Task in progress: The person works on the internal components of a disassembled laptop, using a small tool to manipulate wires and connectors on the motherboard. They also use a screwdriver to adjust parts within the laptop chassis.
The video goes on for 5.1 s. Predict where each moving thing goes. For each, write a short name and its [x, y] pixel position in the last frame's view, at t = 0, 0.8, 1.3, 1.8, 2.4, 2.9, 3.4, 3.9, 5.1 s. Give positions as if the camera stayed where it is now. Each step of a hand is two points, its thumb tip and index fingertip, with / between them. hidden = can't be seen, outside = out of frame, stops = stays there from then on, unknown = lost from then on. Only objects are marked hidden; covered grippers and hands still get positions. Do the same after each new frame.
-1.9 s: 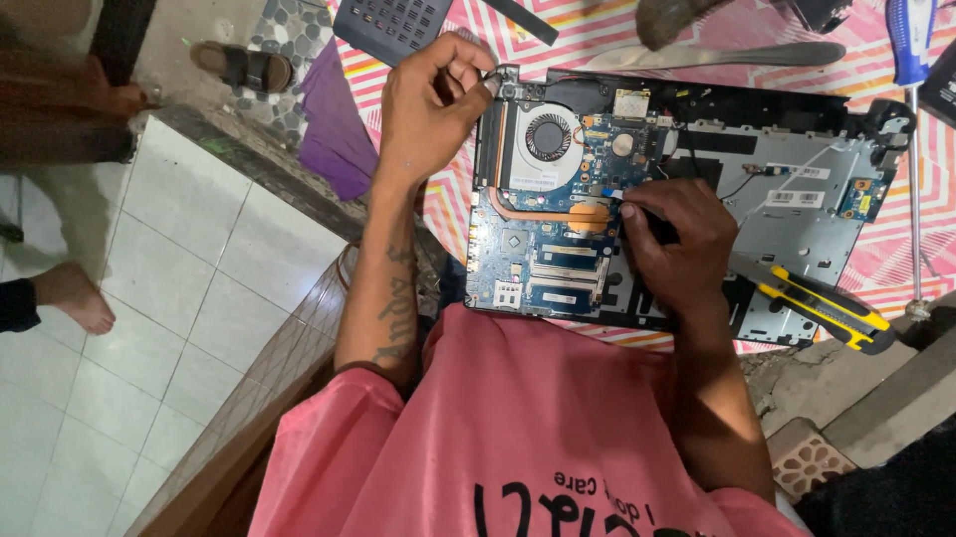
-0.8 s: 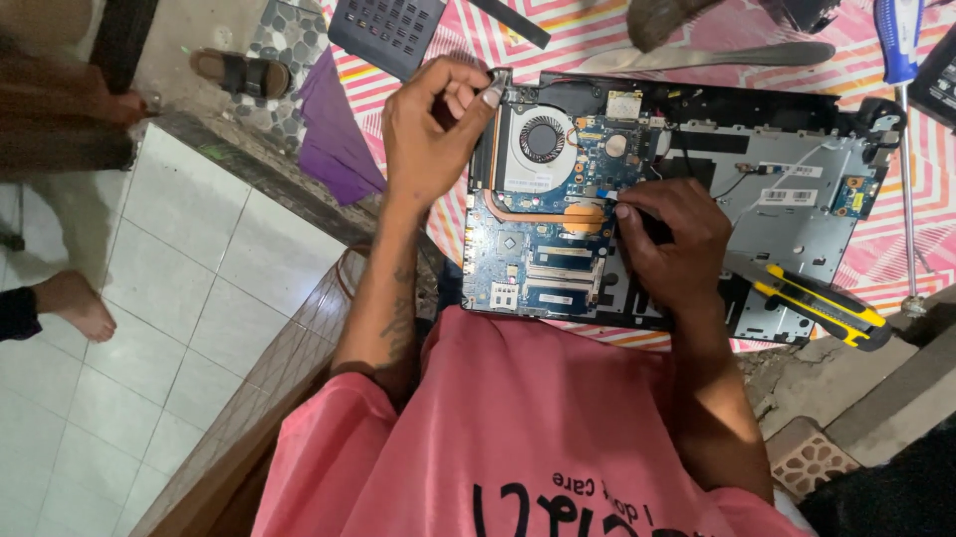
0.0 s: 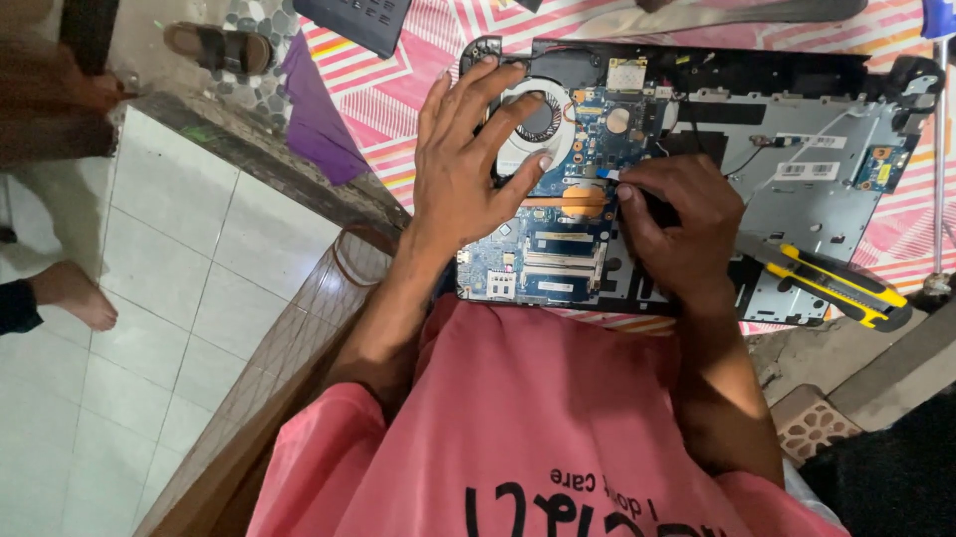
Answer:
left hand: [546, 150]/[539, 104] [543, 146]/[528, 108] [540, 147]/[511, 139] [502, 145]/[492, 142] [462, 151]/[475, 135] [472, 148]/[487, 128] [504, 149]/[524, 96] [481, 157]/[502, 132] [495, 167]/[527, 93]

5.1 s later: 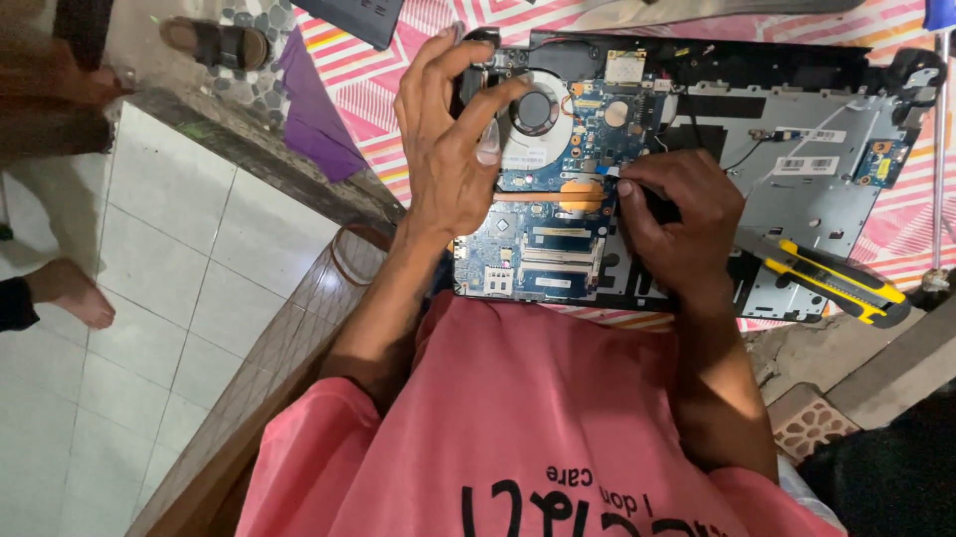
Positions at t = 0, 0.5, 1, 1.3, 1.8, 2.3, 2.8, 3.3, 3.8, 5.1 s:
left hand: [492, 158]/[526, 84] [447, 134]/[470, 123] [495, 135]/[519, 102] [449, 136]/[474, 117] [474, 135]/[496, 116] [478, 137]/[485, 125] [491, 127]/[514, 90] [444, 118]/[481, 108] [491, 98]/[484, 113] [454, 99]/[469, 114]

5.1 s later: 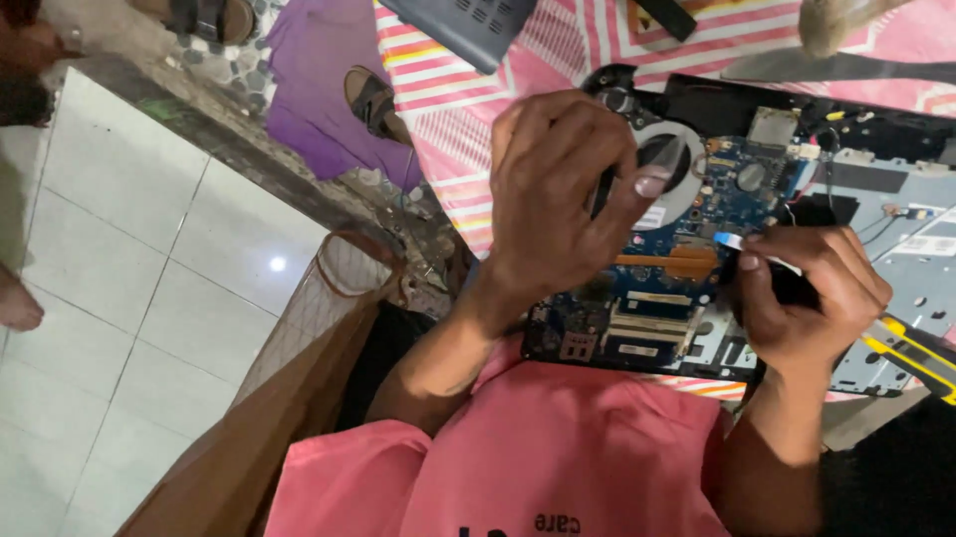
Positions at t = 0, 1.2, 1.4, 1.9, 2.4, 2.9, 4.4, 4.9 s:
white ribbon cable with blue tip: [742, 243] [852, 271] [890, 286] [933, 152] [930, 143] [926, 135] outside outside
left hand: [654, 180]/[623, 181] [692, 186]/[641, 188] [697, 179]/[646, 185] [714, 163]/[657, 174] [725, 155]/[668, 173] [693, 146]/[658, 173] [714, 148]/[656, 160] [715, 147]/[657, 162]
right hand: [753, 242]/[745, 249] [879, 288]/[858, 273] [908, 301]/[900, 292] [927, 151]/[911, 143] [868, 166]/[842, 158] [920, 133]/[914, 105] outside outside

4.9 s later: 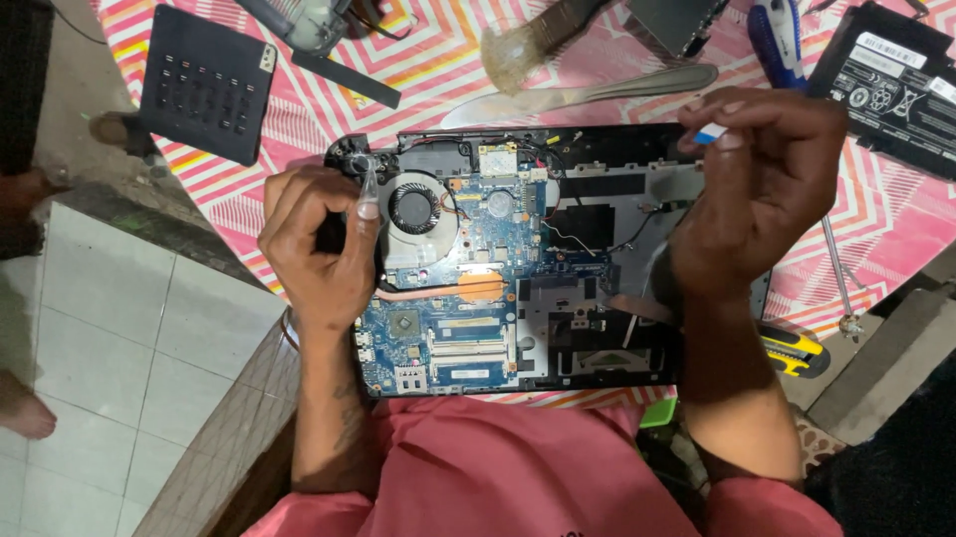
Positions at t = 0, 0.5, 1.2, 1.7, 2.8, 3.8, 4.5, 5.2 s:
white ribbon cable with blue tip: [717, 133] [649, 134] [553, 163] [549, 164] hidden [577, 203] [543, 183] [560, 200]
right hand: [731, 126]/[737, 123] [670, 138]/[674, 126] [576, 171]/[558, 163] [572, 176]/[555, 159] [557, 202]/[552, 195] [564, 201]/[559, 201] [586, 207]/[545, 192] [564, 200]/[579, 157]

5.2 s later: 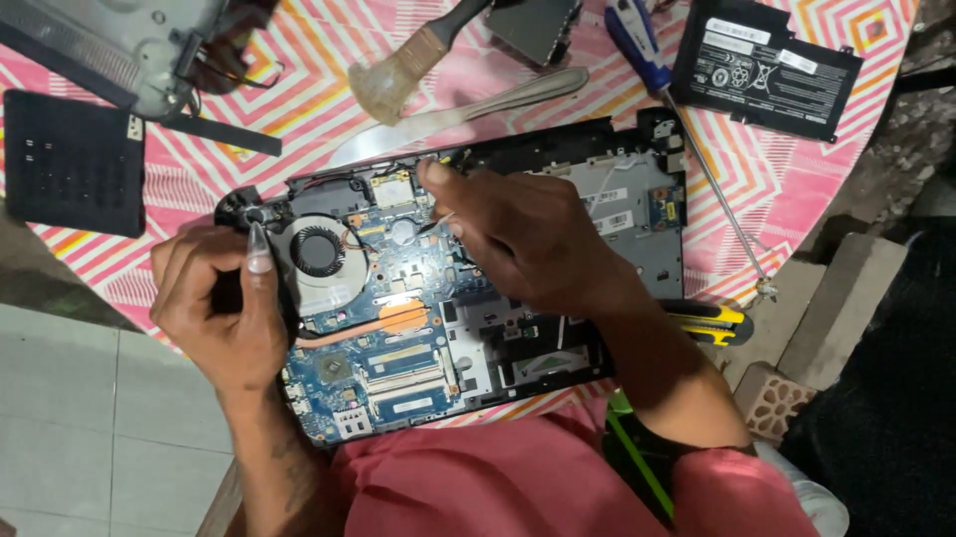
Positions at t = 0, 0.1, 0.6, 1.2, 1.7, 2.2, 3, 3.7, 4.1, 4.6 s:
yellow and black utility knife: [702, 321] [702, 321] [702, 321] [702, 321] [702, 321] [702, 321] [613, 322] [401, 345] [305, 257] [329, 264]
white ribbon cable with blue tip: [442, 221] [438, 220] [444, 216] hidden hidden [690, 213] [660, 314] [540, 208] [463, 141] [463, 141]
left hand: [253, 244]/[257, 269] [254, 245]/[258, 269] [256, 244]/[258, 271] [252, 242]/[256, 268] [253, 244]/[257, 267] [245, 253]/[249, 272] [241, 311]/[234, 302] [440, 411]/[416, 348] [340, 314]/[282, 305] [347, 317]/[293, 302]
right hand: [455, 218]/[439, 179] [450, 214]/[433, 178] [446, 209]/[426, 165] [453, 217]/[415, 183] [458, 227]/[430, 219] [671, 230]/[684, 218] [607, 347]/[626, 304] [524, 271]/[531, 246] [562, 179]/[545, 136] [672, 219]/[685, 204]

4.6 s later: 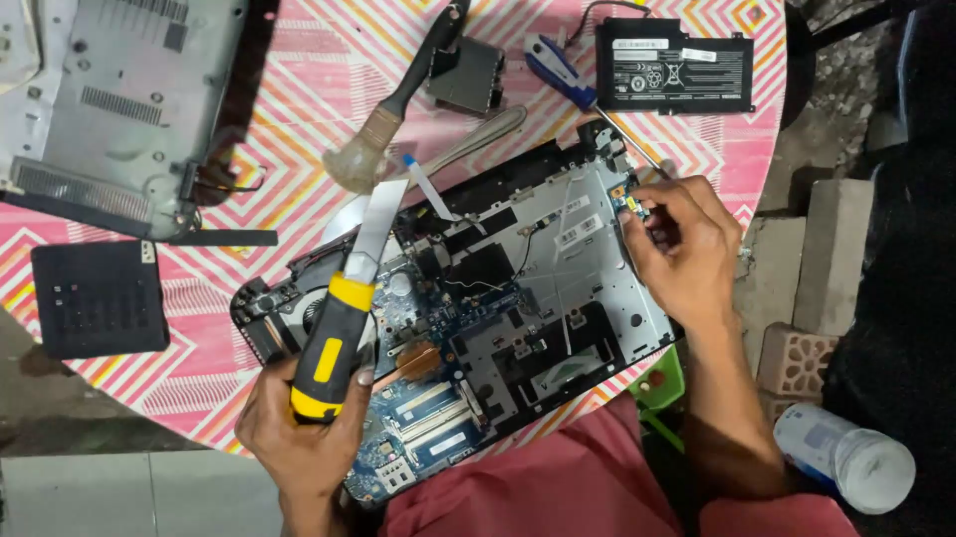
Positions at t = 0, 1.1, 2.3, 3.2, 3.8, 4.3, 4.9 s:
yellow and black utility knife: [338, 328] [318, 334] [352, 303] [336, 306] stops
thin strip of clear tape: [566, 336] [566, 336] [542, 340] [579, 321] [584, 301] [594, 253] [604, 226]
left hand: [365, 372]/[312, 371] [357, 374]/[306, 375] [359, 356]/[339, 327] [629, 323]/[621, 325] [586, 306]/[589, 300] [578, 277]/[586, 274] [605, 214]/[608, 211]
right hand: [629, 210]/[636, 195] [602, 294]/[596, 289] [570, 369]/[568, 362] [622, 334]/[625, 325] [661, 291]/[637, 293] [670, 254]/[652, 234] [655, 219]/[648, 216]

